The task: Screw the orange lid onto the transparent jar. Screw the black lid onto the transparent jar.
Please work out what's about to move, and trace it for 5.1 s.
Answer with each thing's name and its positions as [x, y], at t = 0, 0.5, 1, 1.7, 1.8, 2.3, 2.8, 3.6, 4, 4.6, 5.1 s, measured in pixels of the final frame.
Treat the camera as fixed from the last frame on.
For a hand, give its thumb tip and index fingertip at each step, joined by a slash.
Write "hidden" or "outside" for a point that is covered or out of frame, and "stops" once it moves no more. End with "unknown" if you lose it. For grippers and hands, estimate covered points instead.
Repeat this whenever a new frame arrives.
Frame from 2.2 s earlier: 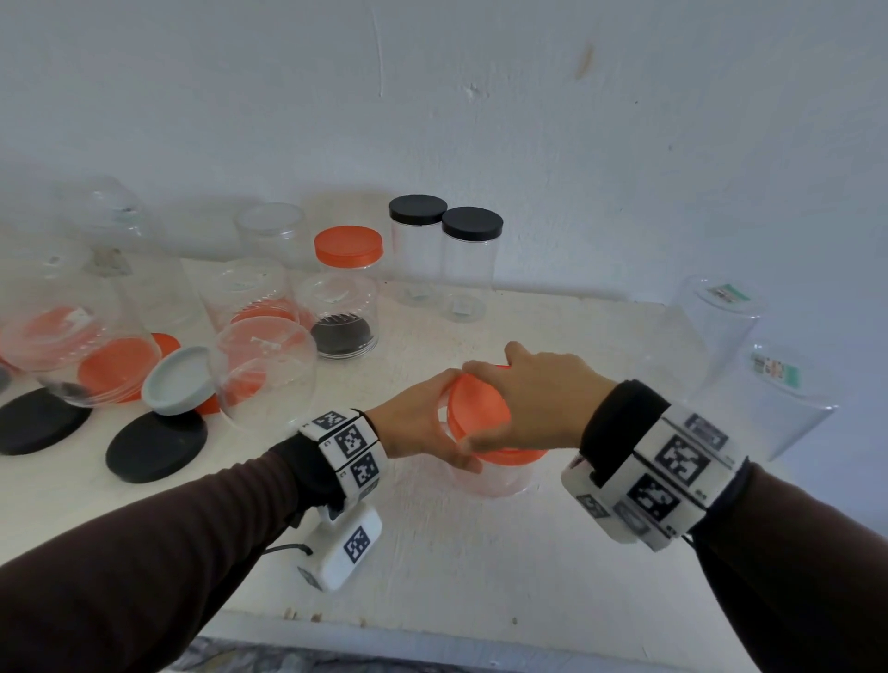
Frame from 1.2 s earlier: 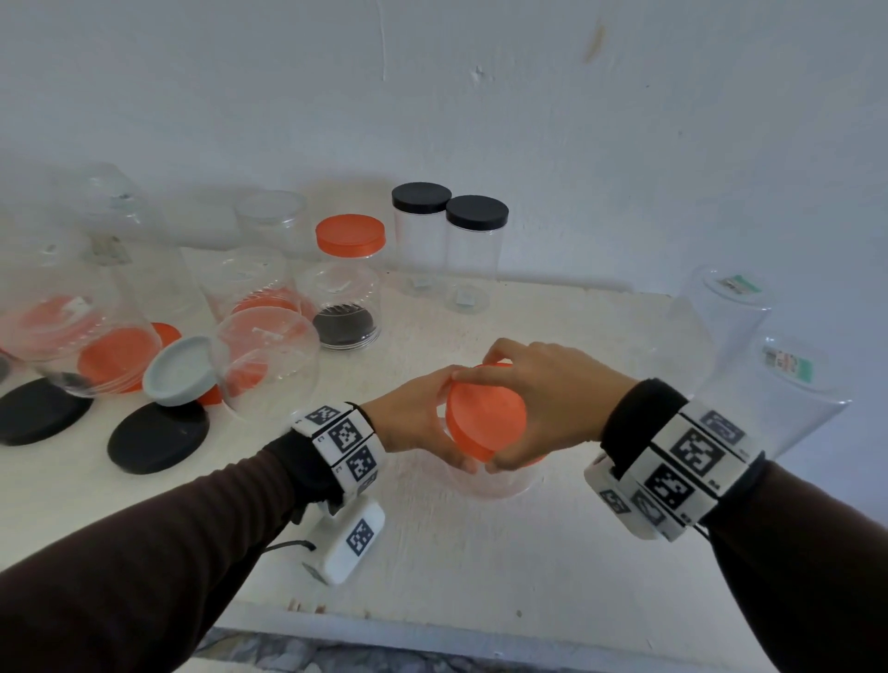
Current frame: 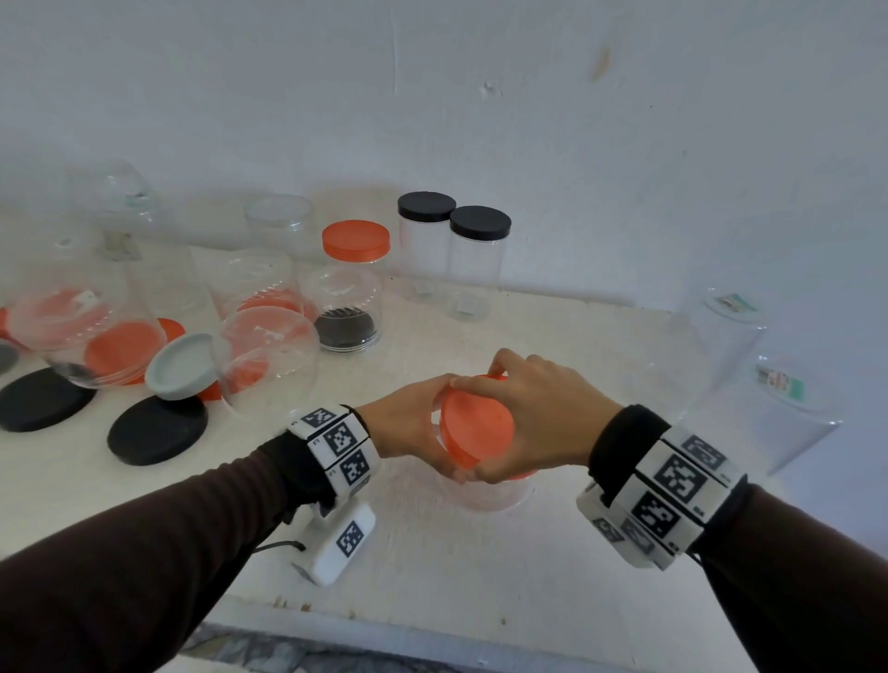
orange screw lid: [487, 432] [486, 417] [458, 329] [401, 272] stops
short transparent jar: [484, 480] [485, 468] [453, 372] [397, 307] stops
wide transparent jar: [266, 362] [266, 362] [266, 362] [271, 360] [270, 357] [289, 322] [342, 362] [334, 350] stops
black screw lid: [157, 429] [157, 429] [157, 429] [157, 429] [157, 429] [157, 429] [157, 429] [161, 429] [164, 421] [240, 335] [490, 312]
left hand: [471, 480]/[484, 395] [471, 471]/[484, 383] [367, 325]/[369, 300] [327, 334]/[322, 312] [331, 333]/[313, 300] [326, 362]/[308, 288] [374, 387]/[362, 314] [198, 426]/[151, 372] [199, 447]/[158, 381] [268, 370]/[238, 293] [513, 353]/[500, 274]
right hand: [461, 477]/[443, 378] [465, 467]/[452, 373] [449, 368]/[444, 328] [390, 294]/[386, 262] [389, 293]/[386, 259] [389, 296]/[387, 262] [396, 297]/[390, 267] [399, 299]/[394, 269] [399, 300]/[395, 271] [432, 328]/[425, 285] [614, 366]/[619, 328]

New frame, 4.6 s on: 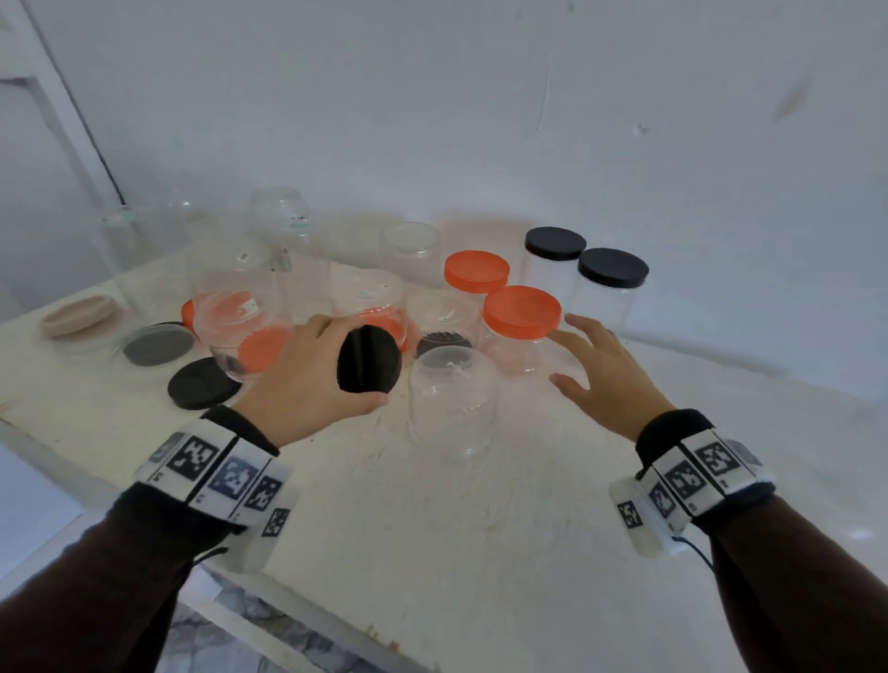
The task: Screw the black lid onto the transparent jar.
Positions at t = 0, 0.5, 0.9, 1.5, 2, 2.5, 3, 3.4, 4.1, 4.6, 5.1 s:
black screw lid: [369, 361] [634, 378] [704, 409] [656, 384] [605, 365] [593, 352] [598, 365] [629, 391] [667, 401] [656, 399] [646, 398]
tall transparent jar: outside outside outside [807, 498] [716, 467] [663, 437] [646, 449] [649, 464] [642, 471] [636, 473] [632, 468]
left hand: [390, 398]/[373, 320] [649, 427]/[642, 335] [717, 461]/[708, 367] [670, 434]/[663, 341] [623, 410]/[609, 318] [613, 395]/[598, 306] [617, 405]/[606, 318] [650, 434]/[644, 347] [685, 442]/[683, 369] [643, 473]/[601, 342] [663, 471]/[636, 385]
right hand: [549, 377]/[546, 330] [784, 469]/[793, 422] outside [783, 536]/[883, 460] [685, 503]/[758, 474] [631, 492]/[676, 432] [610, 499]/[652, 436] [608, 488]/[649, 434] [607, 490]/[644, 434] [672, 436]/[691, 339] [627, 443]/[596, 352]

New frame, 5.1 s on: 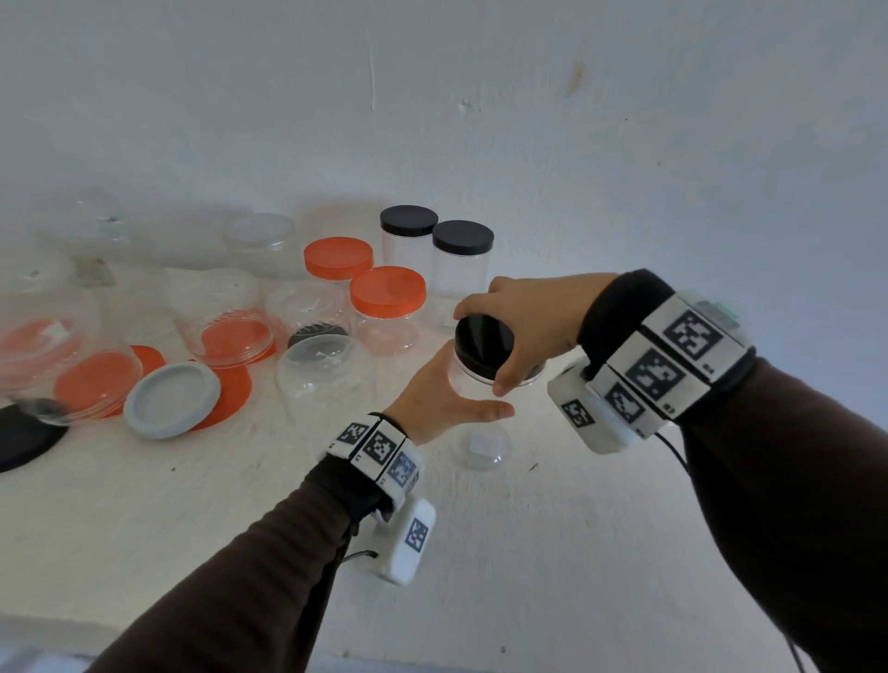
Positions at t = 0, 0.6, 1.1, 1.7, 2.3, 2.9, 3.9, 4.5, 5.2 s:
right hand: [484, 389]/[451, 313] [509, 389]/[445, 335] [487, 389]/[446, 325] [462, 381]/[463, 325] [457, 379]/[466, 322] [479, 402]/[448, 334] [488, 408]/[445, 345] [447, 375]/[474, 333] [491, 408]/[450, 348]

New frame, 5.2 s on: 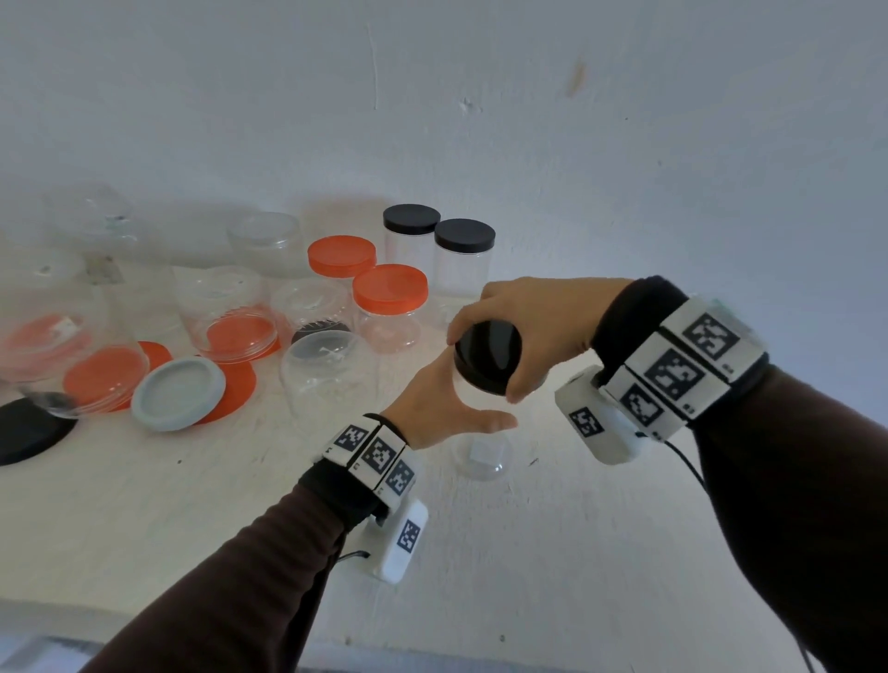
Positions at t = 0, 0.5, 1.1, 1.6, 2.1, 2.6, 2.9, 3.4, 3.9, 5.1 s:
black screw lid: [497, 357] [498, 357] [497, 349] [521, 278] [519, 254] stops
tall transparent jar: [487, 419] [489, 420] [488, 411] [512, 335] [511, 306] stops
black screw lid: [28, 429] [28, 429] [28, 429] [28, 429] [28, 429] [28, 429] [28, 429] hidden hidden outside
tall transparent jar: [693, 330] [693, 330] [693, 330] [693, 330] [693, 330] [693, 330] [693, 330] [693, 330] [702, 353] [159, 285]
left hand: [514, 415]/[493, 339] [514, 415]/[494, 339] [500, 410]/[484, 341] [388, 336]/[382, 311] [380, 341]/[372, 337] [377, 341]/[373, 335] [376, 342]/[372, 336] [386, 342]/[363, 342] [410, 407]/[393, 326] [17, 425]/outside
right hand: [491, 400]/[451, 342] [487, 398]/[446, 335] [488, 386]/[452, 318] [505, 314]/[505, 257] [504, 285]/[515, 239] [500, 280]/[516, 236] [494, 276]/[517, 226] [625, 304]/[640, 263] [658, 344]/[675, 279] [272, 363]/[302, 275]

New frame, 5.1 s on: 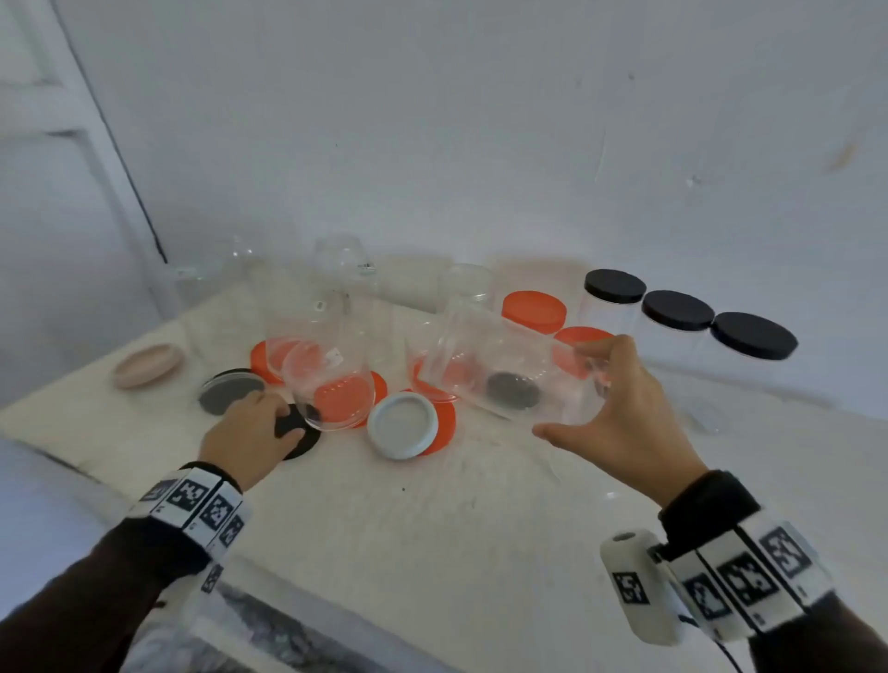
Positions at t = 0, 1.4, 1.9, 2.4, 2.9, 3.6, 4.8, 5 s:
black screw lid: [287, 430] [272, 435] [234, 381] [357, 378] [493, 398] [533, 424] [516, 426] [514, 424]
tall transparent jar: [513, 369] [392, 431] [374, 427] [467, 454] [508, 476] [509, 481] [492, 479] [492, 479]
left hand: [297, 432]/[284, 415] [286, 460]/[299, 415] [253, 409]/[262, 352] [368, 412]/[386, 346] [500, 438]/[508, 371] [541, 467]/[553, 395] [531, 485]/[533, 408] [529, 486]/[532, 408]
right hand: [536, 431]/[577, 354] [403, 505]/[456, 416] [391, 490]/[439, 419] [462, 510]/[513, 451] [500, 505]/[549, 453] [501, 507]/[544, 442] [535, 471]/[471, 399] [528, 472]/[469, 395]

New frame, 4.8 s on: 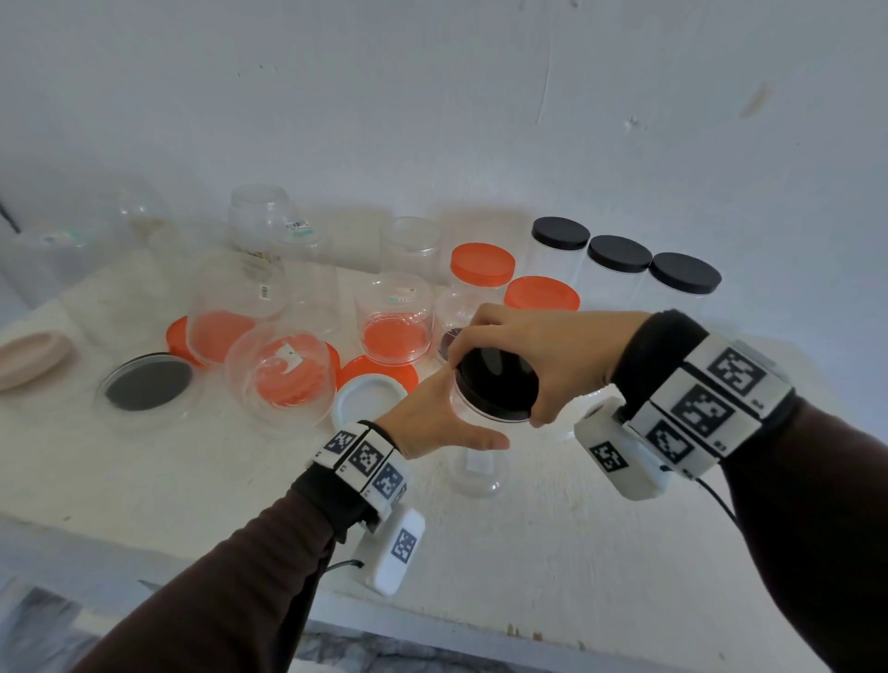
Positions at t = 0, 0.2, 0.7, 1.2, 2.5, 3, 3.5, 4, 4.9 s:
right hand: [520, 424]/[447, 360] [514, 425]/[444, 356] [525, 422]/[444, 366] [528, 421]/[444, 367] [503, 424]/[446, 350] [455, 404]/[477, 351] [447, 395]/[478, 347] [443, 394]/[469, 345] [476, 423]/[450, 352]

